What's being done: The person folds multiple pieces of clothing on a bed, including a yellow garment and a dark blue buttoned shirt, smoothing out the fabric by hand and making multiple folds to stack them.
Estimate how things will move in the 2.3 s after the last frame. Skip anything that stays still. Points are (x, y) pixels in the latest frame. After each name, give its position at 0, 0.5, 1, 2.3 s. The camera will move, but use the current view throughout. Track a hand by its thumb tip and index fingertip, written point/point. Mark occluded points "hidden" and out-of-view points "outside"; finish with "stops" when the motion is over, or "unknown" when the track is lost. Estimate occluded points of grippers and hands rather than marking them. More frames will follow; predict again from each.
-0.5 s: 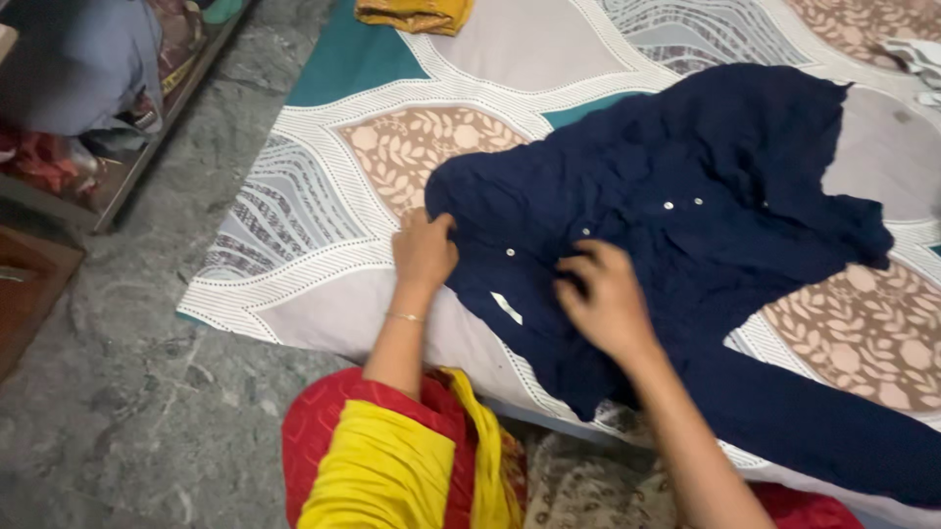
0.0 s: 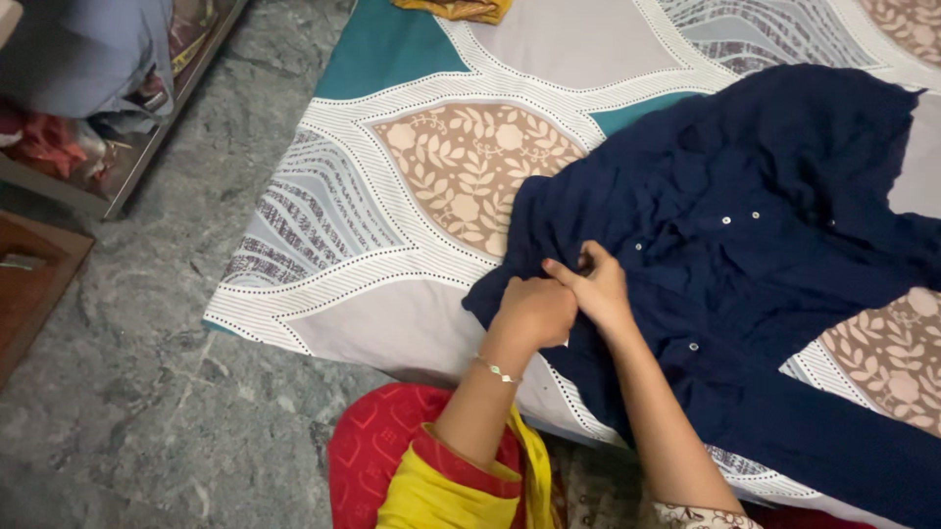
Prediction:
dark blue buttoned shirt: (713, 250) (725, 252) (733, 251) (759, 254)
left hand: (556, 319)/(557, 315) (543, 270)/(525, 229) (573, 270)/(572, 224) (586, 277)/(585, 268)
right hand: (555, 260)/(579, 269) (653, 286)/(667, 256) (667, 306)/(676, 291) (676, 240)/(678, 248)

